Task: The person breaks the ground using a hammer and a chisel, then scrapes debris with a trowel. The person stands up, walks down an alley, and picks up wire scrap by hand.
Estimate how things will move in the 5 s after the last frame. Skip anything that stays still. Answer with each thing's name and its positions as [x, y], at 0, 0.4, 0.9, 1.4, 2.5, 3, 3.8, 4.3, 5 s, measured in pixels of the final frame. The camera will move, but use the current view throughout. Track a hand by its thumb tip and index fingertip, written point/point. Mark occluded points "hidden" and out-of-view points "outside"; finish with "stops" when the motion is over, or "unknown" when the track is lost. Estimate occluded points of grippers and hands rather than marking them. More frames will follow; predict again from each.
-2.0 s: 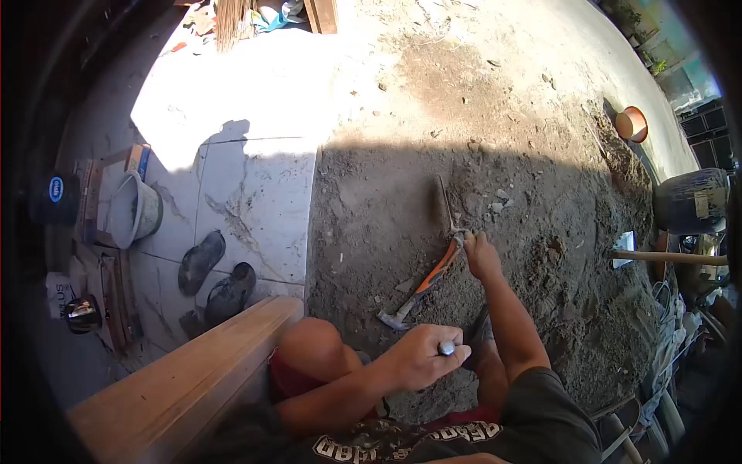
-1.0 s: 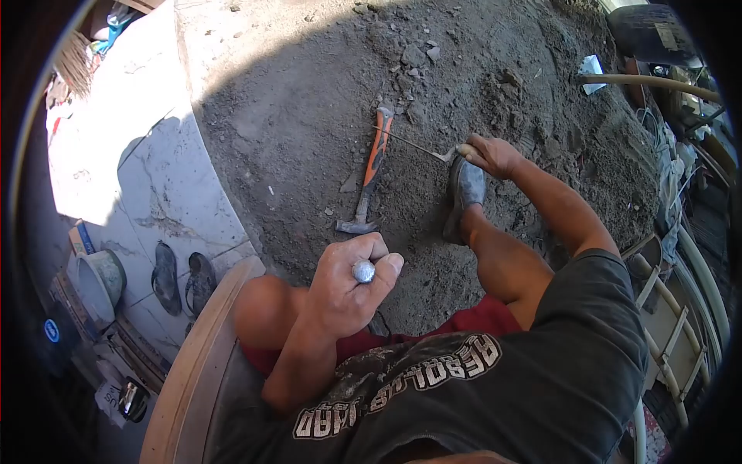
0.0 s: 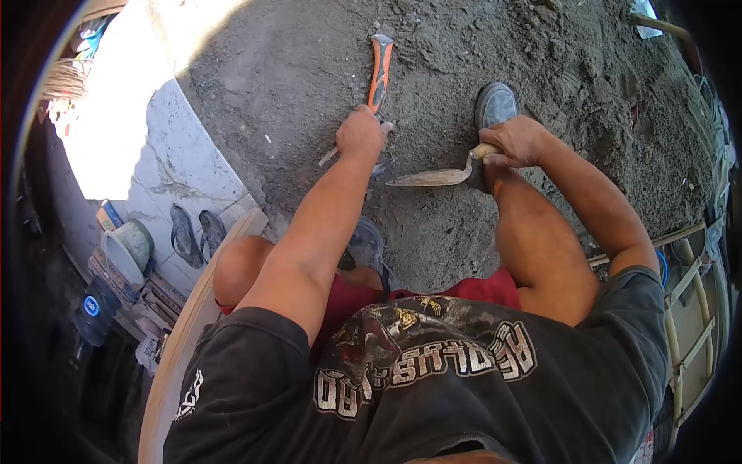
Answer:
claw hammer with orange handle: [376, 102] [334, 85] [116, 159] [116, 155] [103, 198] [102, 191] [98, 188] [98, 202] [99, 175]
pointed trowel with wooden handle: [450, 176] [427, 187] [432, 89] [418, 57] [311, 127] [293, 80] [405, 17] outside [396, 77]
steel chisel: [354, 142] [329, 99] [141, 178] [136, 173] [112, 215] [123, 194] [123, 193] [121, 211] [116, 187]
left hand: [390, 131]/[362, 120] [348, 105]/[327, 104] [113, 156]/[117, 146] [113, 150]/[115, 135] [89, 201]/[100, 190] [92, 183]/[99, 166] [100, 179]/[105, 161] [103, 194]/[106, 177] [106, 162]/[109, 169]
right hand: [488, 163]/[495, 144] [461, 171]/[461, 151] [471, 98]/[483, 91] [443, 77]/[459, 74] [337, 124]/[359, 111] [330, 79]/[356, 72] [440, 36]/[461, 41] outside [434, 92]/[455, 77]

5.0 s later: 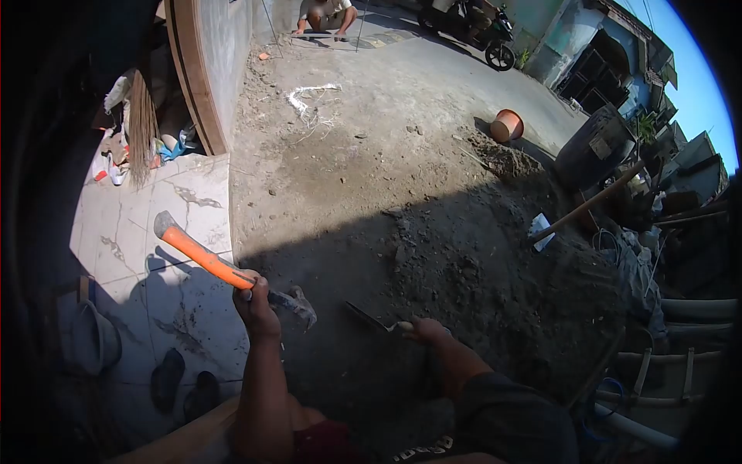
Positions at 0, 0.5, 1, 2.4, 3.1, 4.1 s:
claw hammer with orange handle: [241, 280] [244, 280] [236, 282] [278, 282] [307, 286] [298, 282]
pointed trowel with wooden handle: [380, 324] [407, 298] [428, 330] [510, 352] [511, 364] [475, 347]
steel chisel: [255, 298] [254, 296] [251, 303] [283, 300] [310, 302] [301, 299]
left hand: [262, 280]/[258, 285] [261, 279]/[259, 284] [248, 278]/[247, 274] [286, 280]/[288, 274] [314, 284]/[315, 283] [304, 281]/[306, 279]
right hand: [404, 333]/[415, 323] [431, 310]/[441, 303] [459, 336]/[468, 327] [492, 367]/[505, 363] [487, 377]/[502, 377] [461, 368]/[472, 359]

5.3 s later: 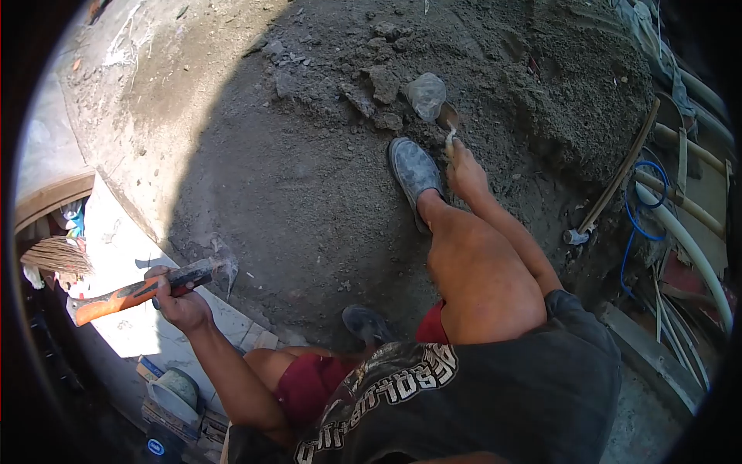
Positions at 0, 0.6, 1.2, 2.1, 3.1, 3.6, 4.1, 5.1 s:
claw hammer with orange handle: [156, 287] [153, 292] [145, 334] [234, 394] [276, 219] [196, 201] [130, 105] [205, 176]
pointed trowel with wooden handle: [450, 125] [435, 50] [341, 4] [288, 38] [273, 24] stops
steel chisel: [170, 296] [171, 300] [163, 336] [245, 395] [185, 356] [150, 326] [180, 284] [197, 215]
clear plastic cup: [425, 95] [423, 96] [438, 87] stops
left hand: [160, 280]/[161, 268] [164, 284]/[162, 274] [146, 329]/[147, 318] [233, 380]/[238, 377] [295, 235]/[289, 237] [142, 297]/[145, 311] [185, 281]/[183, 285] [202, 202]/[201, 205]
right hand: [451, 169]/[458, 143] [456, 89]/[453, 63] [380, 17]/[366, 2] [319, 25]/[297, 25] [203, 193]/[180, 210] [204, 124]/[190, 126] [141, 128]/[146, 118] [208, 198]/[213, 190]

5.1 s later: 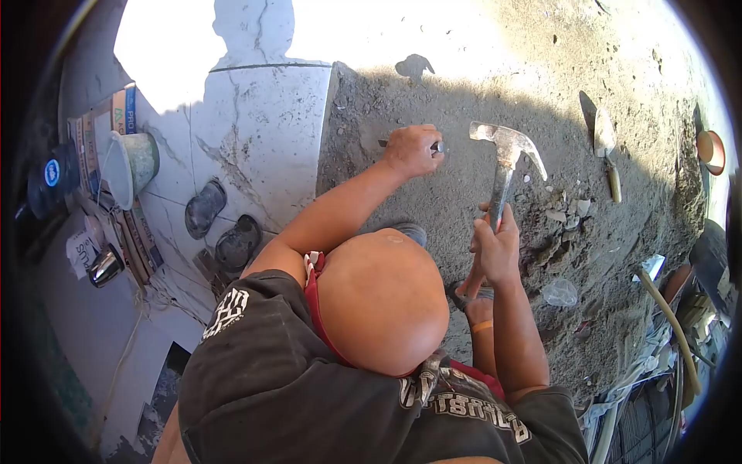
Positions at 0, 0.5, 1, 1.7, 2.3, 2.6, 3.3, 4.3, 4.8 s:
claw hammer with orange handle: [499, 200] [476, 188] [460, 190] [463, 193] [447, 179] [450, 168] [433, 156] [441, 159] [565, 101]
steel chisel: [415, 145] [408, 136] [403, 135] [399, 129] [398, 126] [396, 119] [380, 107] [382, 112] [393, 123]
left hand: [438, 152]/[433, 150] [430, 141]/[426, 137] [428, 138]/[424, 134] [421, 135]/[418, 129] [421, 128]/[417, 121] [414, 120]/[408, 117] [398, 105]/[393, 108] [397, 112]/[390, 114] [403, 125]/[393, 126]
right hand: [479, 219]/[481, 209] [462, 200]/[464, 197] [451, 203]/[452, 204] [452, 199]/[453, 202] [444, 191]/[449, 193] [444, 182]/[449, 181] [432, 168]/[439, 167] [432, 169]/[440, 168] [554, 93]/[567, 96]

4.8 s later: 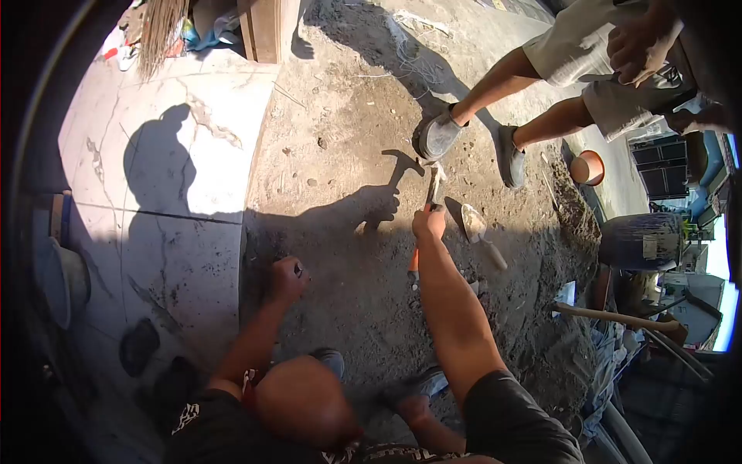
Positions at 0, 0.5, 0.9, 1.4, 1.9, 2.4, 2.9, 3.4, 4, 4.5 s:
claw hammer with orange handle: [428, 215] [410, 201] [410, 201] hidden hidden hidden hidden hidden hidden hidden
pointed trowel with wooden handle: [479, 232] [479, 232] [479, 232] [479, 232] [479, 232] [479, 232] [479, 232] [476, 229] [284, 331] [308, 332]
steel chisel: [294, 269] [270, 251] [299, 317] [305, 328] [284, 300] [300, 336] [308, 331] [240, 321] [273, 422] [258, 424]
left hand: [303, 269]/[295, 272] [284, 244]/[275, 256] [307, 306]/[295, 313] [313, 319]/[299, 324] [302, 298]/[293, 307] [307, 328]/[296, 333] [322, 330]/[305, 333] [243, 296]/[240, 318] [275, 396]/[271, 412] [255, 398]/[257, 415]
right hand: [420, 210]/[432, 208] [402, 279]/[414, 270] [375, 324]/[378, 318] [381, 312]/[383, 304] [368, 305]/[369, 297] [372, 311]/[373, 305] [416, 289]/[422, 282] [490, 259]/[498, 246] [311, 358]/[308, 357] [328, 358]/[333, 354]

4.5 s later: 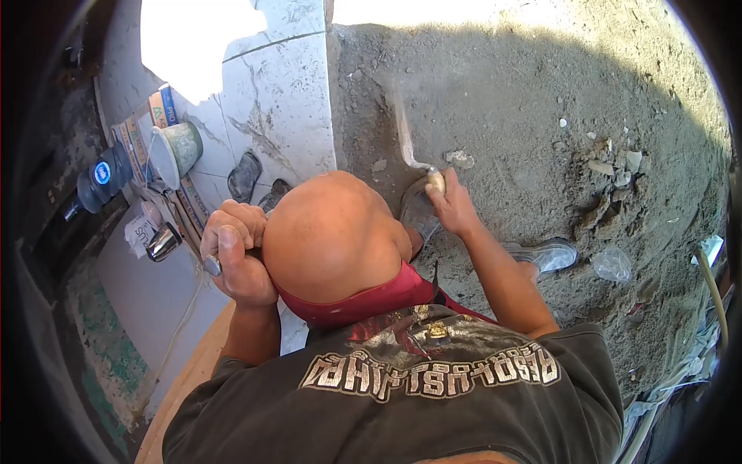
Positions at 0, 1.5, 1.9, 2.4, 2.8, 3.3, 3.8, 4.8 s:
pointed trowel with wooden handle: [408, 148] [476, 146] [506, 187] [638, 192] [634, 192] [634, 192] [634, 192] hidden
steel chisel: [230, 260] [282, 206] [315, 210] [436, 178] [448, 76] [461, 127] hidden hidden
left hand: [225, 229]/[244, 248] [300, 169]/[304, 196] [363, 175]/[346, 192] [485, 161]/[445, 179] [459, 78]/[449, 70] [442, 137]/[441, 125] unknown
right hand: [426, 185]/[437, 181] [487, 189]/[496, 188] [517, 228]/[527, 225] [614, 221]/[622, 229] [628, 355]/[641, 348] [623, 389]/[629, 386] [555, 449]/[559, 433] unknown

